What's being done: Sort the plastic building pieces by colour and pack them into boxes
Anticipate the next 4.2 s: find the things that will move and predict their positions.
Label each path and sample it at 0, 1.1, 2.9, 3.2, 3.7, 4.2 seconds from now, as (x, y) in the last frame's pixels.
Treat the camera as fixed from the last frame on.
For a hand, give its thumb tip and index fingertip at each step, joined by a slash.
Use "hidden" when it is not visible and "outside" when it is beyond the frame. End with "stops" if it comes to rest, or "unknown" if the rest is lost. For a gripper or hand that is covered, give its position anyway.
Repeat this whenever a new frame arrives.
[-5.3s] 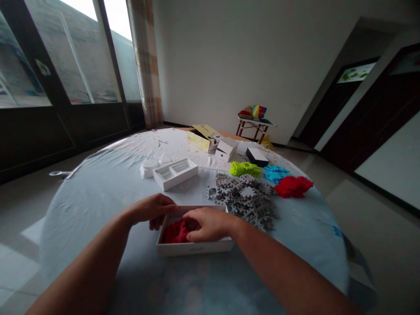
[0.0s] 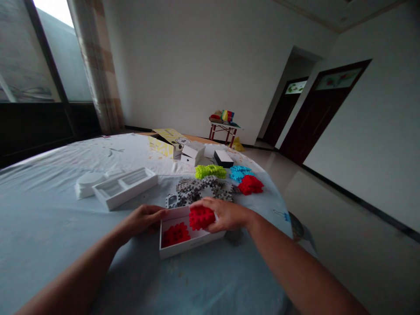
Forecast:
white open rectangular box: (192, 231) (183, 236) stops
bunch of red lattice pieces: (176, 234) (166, 238) stops
stack of red lattice pieces: (201, 218) (193, 231) (191, 238) stops
right hand: (210, 232)/(191, 208) (205, 237)/(184, 223) (209, 200)/(209, 180) (243, 181)/(240, 168) (252, 188)/(245, 173) (252, 189)/(246, 178)

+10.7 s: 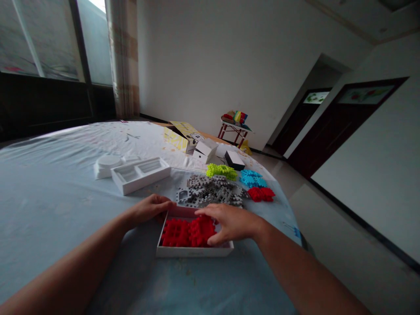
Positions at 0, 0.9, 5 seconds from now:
right hand: (210, 248)/(193, 214) (214, 235)/(202, 207) (269, 212)/(268, 202)

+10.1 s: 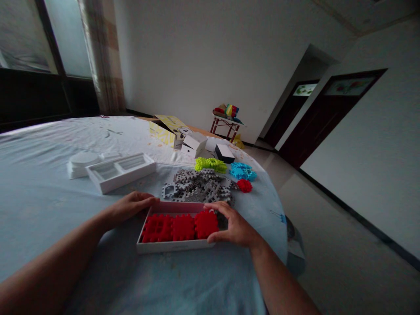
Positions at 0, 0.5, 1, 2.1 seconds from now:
small stack of red toothed pieces: (206, 223) (212, 212) (184, 227) (184, 227)
right hand: (208, 246)/(205, 206) (213, 227)/(212, 199) (184, 251)/(184, 210) (210, 216)/(204, 210)

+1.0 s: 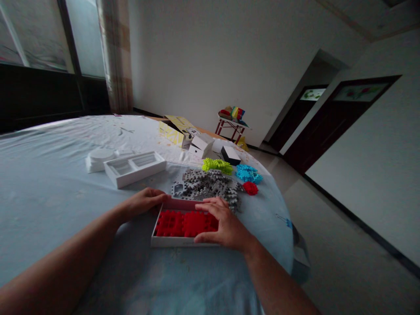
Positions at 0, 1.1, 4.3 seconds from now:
small stack of red flat pieces: (250, 188) (250, 188) (246, 201)
right hand: (196, 246)/(196, 207) (219, 214)/(214, 208) (243, 209)/(247, 190)

